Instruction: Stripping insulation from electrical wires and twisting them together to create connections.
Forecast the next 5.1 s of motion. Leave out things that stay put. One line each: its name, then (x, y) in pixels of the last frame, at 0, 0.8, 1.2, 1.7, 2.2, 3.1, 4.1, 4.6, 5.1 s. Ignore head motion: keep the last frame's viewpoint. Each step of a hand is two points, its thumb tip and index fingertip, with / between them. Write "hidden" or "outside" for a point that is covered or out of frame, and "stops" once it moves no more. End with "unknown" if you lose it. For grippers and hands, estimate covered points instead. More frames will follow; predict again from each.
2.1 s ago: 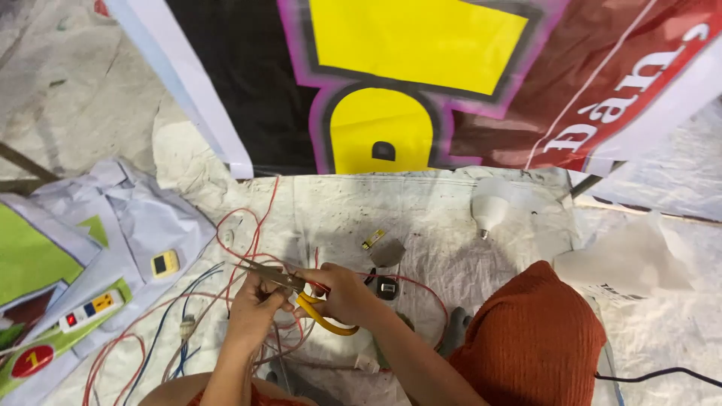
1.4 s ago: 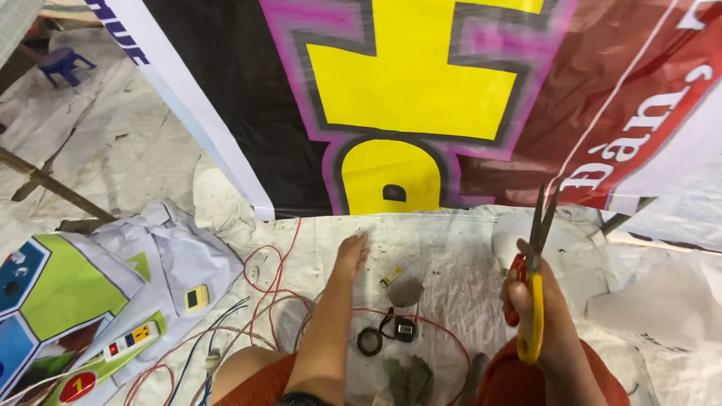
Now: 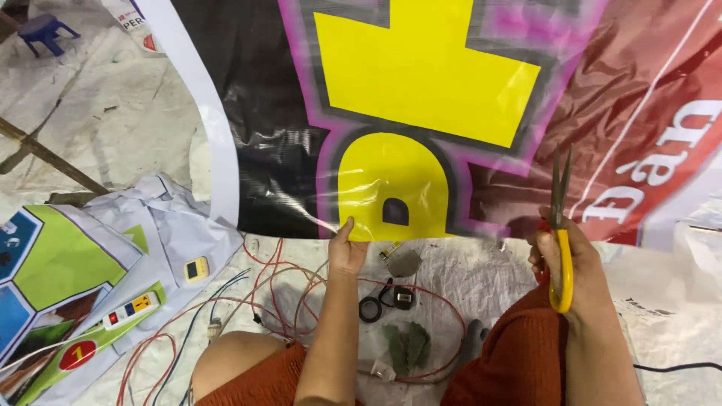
yellow and red handled scissors: (558, 235) (458, 264) (435, 260) (458, 241) (467, 241) (478, 244) (474, 253) (462, 263) (452, 266)
large banner with yellow letters: (423, 118) (409, 124) (401, 126) (404, 130) (410, 120) (407, 98) (420, 84) (422, 86) (427, 91)
left hand: (349, 221)/(357, 215) (346, 226)/(340, 221) (337, 230)/(330, 222) (373, 235)/(376, 234) (384, 222)/(388, 219) (268, 206)/(278, 202) (291, 225)/(287, 226) (309, 226)/(303, 231) (319, 227)/(315, 226)
right hand: (542, 238)/(541, 212) (460, 283)/(445, 266) (428, 274)/(425, 264) (464, 259)/(442, 239) (474, 268)/(453, 240) (481, 266)/(464, 243) (459, 274)/(460, 244) (454, 276)/(451, 251) (439, 291)/(448, 253)

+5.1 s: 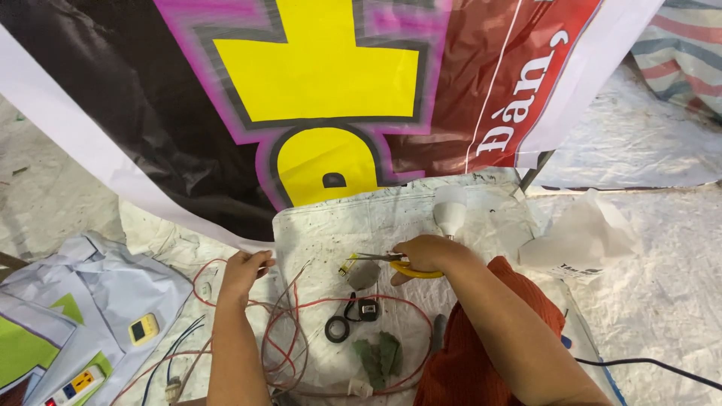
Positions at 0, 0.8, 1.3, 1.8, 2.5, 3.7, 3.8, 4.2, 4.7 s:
yellow and red handled scissors: (399, 263) (407, 266) (411, 270) (409, 273) (413, 274) (420, 277) stops
large banner with yellow letters: (327, 107) (331, 165) stops
white plastic bulb socket: (360, 389) (360, 389) (360, 389) (352, 371) (352, 339) hidden hidden (337, 300) (339, 301)
black electrical tape roll: (337, 329) (337, 329) (337, 329) (337, 329) (337, 329) (333, 320) (327, 327) (320, 315) (335, 295)
left hand: (268, 255)/(265, 255) (243, 268)/(220, 272) (282, 300)/(274, 296) (346, 373)/(345, 372) (357, 357)/(354, 340) (338, 345)/(337, 328) (337, 341)/(334, 332) (333, 325)/(328, 318) (334, 310)/(335, 295)
right hand: (389, 290)/(396, 251) (410, 274)/(400, 255) (406, 291)/(417, 270) (409, 293)/(401, 255) (411, 299)/(405, 255) (416, 300)/(414, 258) stops

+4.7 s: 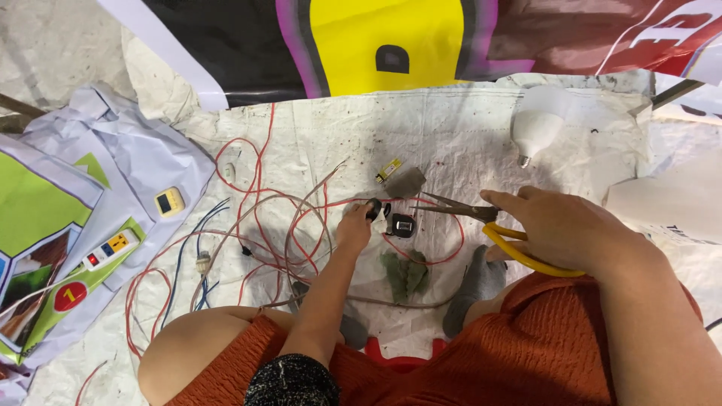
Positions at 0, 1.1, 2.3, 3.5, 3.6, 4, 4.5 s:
yellow and red handled scissors: (492, 223) (479, 219) (477, 220) stops
white plastic bulb socket: (380, 222) hidden (346, 186) hidden hidden hidden (351, 197)
black electrical tape roll: (371, 209) (388, 228) (365, 211) stops
left hand: (366, 222)/(370, 206) (386, 244)/(382, 227) (353, 187)/(344, 173) (361, 213)/(358, 202) (365, 210)/(359, 202) (364, 214)/(361, 202) (368, 224)/(370, 203)
right hand: (485, 254)/(485, 194) (481, 238)/(471, 188) (474, 252)/(471, 190) (470, 250)/(468, 195) (469, 251)/(466, 195) (474, 247)/(466, 195) (480, 238)/(469, 190)

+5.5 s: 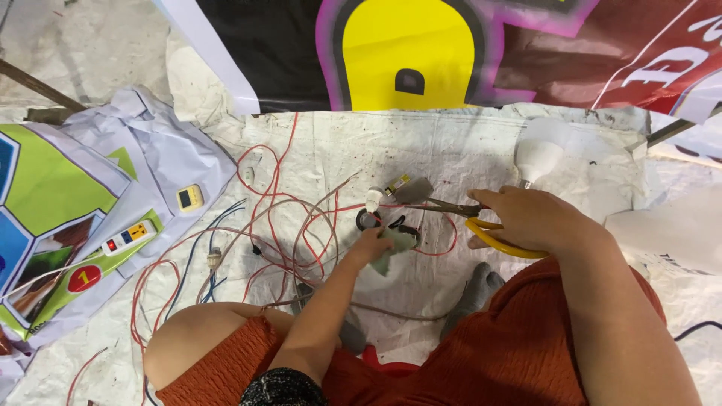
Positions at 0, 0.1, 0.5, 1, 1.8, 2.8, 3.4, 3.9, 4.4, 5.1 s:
yellow and red handled scissors: (474, 219) (474, 217) (474, 218) (474, 219) (471, 217) (457, 219) (444, 176) (400, 193) (410, 185) (410, 183)
grey sheathed electrical cable: (299, 257) (299, 257) (299, 257) (299, 257) (310, 273) (287, 255) (317, 220) (342, 226) (351, 225) (345, 220)
small green cloth: (391, 247) (390, 240) (385, 244) (381, 273) (361, 276) stops
left hand: (390, 245)/(387, 237) (386, 239)/(387, 239) (376, 229)/(382, 219) (377, 245)/(380, 244) (328, 290)/(321, 279) (312, 225)/(314, 218) (348, 209)/(357, 210) (370, 222)/(384, 225) (377, 221)/(385, 220) (360, 210)/(367, 210)
right hand: (472, 249)/(471, 194) (472, 247)/(472, 193) (484, 231)/(468, 191) (488, 234)/(470, 193) (468, 245)/(469, 197) (457, 244)/(452, 199) (447, 158)/(429, 158) (387, 219)/(390, 170) (396, 213)/(398, 164) (399, 211)/(396, 166)

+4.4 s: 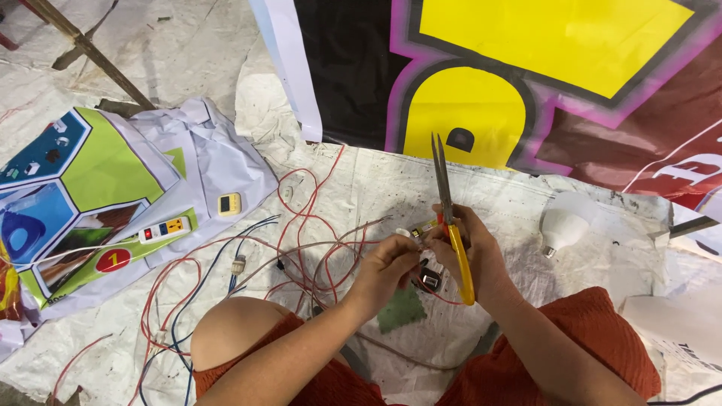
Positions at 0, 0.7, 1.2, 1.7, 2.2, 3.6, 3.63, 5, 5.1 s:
yellow and red handled scissors: (451, 226) (452, 224) (464, 218) (445, 240) (432, 254) (430, 253) (430, 253) (430, 257) (428, 258)
grey sheathed electrical cable: (386, 253) (380, 248) (383, 247) (361, 239) stops
left hand: (414, 253)/(422, 253) (400, 240)/(406, 241) (407, 246)/(410, 242) (367, 219)/(372, 214) (366, 218)/(375, 210) (381, 229)/(382, 225) (381, 229)/(382, 225) (368, 224)/(373, 220) (373, 230)/(372, 220)
right hand: (435, 248)/(443, 205) (438, 247)/(441, 207) (440, 238)/(445, 205) (429, 268)/(446, 220) (423, 284)/(431, 236) (436, 279)/(434, 234) (436, 279)/(434, 234) (426, 286)/(432, 241) (413, 285)/(430, 240)

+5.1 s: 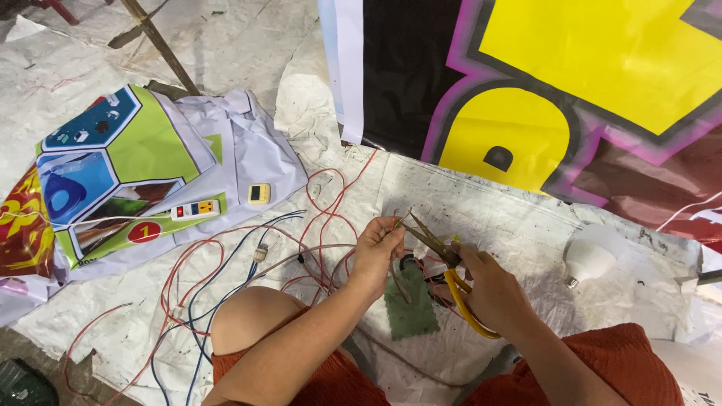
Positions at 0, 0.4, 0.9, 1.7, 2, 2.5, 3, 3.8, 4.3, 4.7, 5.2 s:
yellow and red handled scissors: (452, 266) (447, 265) (449, 266) (438, 268) (437, 268) (439, 268) (451, 259) (439, 265) (440, 263) (441, 265) (463, 251)
left hand: (400, 232)/(400, 222) (400, 230)/(396, 226) (392, 228)/(394, 221) (393, 227)/(391, 222) (393, 227)/(389, 226) (394, 227)/(388, 229) (382, 222)/(384, 218) (387, 227)/(392, 218) (387, 225)/(387, 219) (386, 224)/(388, 218) (385, 215)/(399, 220)
right hand: (435, 290)/(455, 248) (451, 288)/(456, 243) (449, 289)/(450, 244) (432, 298)/(443, 246) (433, 297)/(443, 246) (435, 298)/(445, 246) (451, 288)/(457, 237) (442, 293)/(438, 241) (443, 291)/(440, 240) (445, 290)/(442, 242) (456, 270)/(463, 229)

